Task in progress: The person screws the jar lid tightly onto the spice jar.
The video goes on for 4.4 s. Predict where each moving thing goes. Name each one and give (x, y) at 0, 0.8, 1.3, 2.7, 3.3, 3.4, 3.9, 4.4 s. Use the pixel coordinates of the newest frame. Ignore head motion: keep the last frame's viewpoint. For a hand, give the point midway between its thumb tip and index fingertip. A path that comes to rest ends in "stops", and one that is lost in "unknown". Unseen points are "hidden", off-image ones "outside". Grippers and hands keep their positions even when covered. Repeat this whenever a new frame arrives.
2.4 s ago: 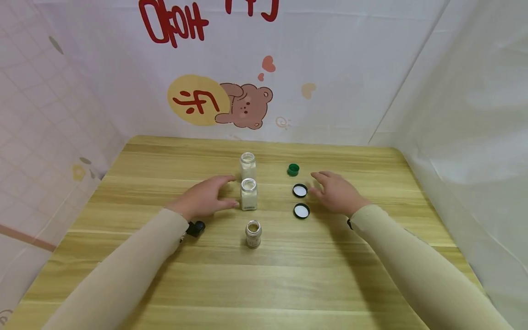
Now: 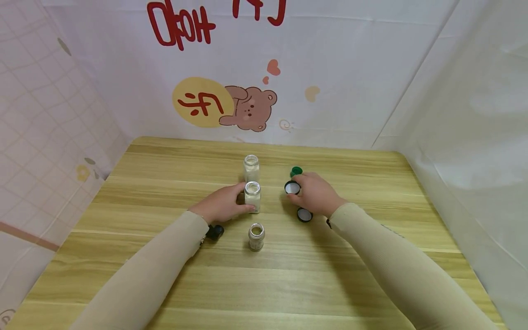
black jar lid with white liner: (292, 188) (275, 187) (269, 187) (262, 183) (256, 185) stops
right hand: (292, 190) (274, 190) (267, 190) (254, 189) (251, 191) stops

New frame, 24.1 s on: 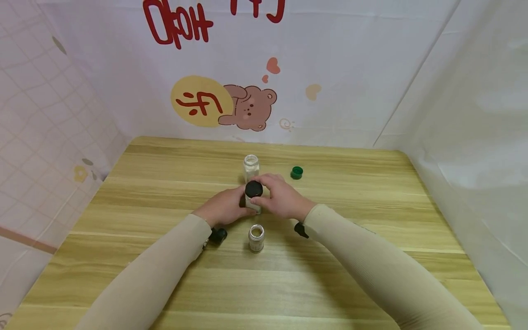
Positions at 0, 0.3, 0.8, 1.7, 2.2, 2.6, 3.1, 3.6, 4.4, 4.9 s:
black jar lid with white liner: hidden hidden (304, 219) (305, 215) (305, 214) (306, 214) (305, 214) (305, 214) (288, 188) (276, 171)
left hand: (258, 203) (257, 205) (241, 199) (238, 177) (246, 175) (250, 172) stops
right hand: (250, 192) (258, 188) (280, 191) (304, 212) (305, 217) (305, 217) (305, 217) (304, 217) (288, 192) (275, 176)

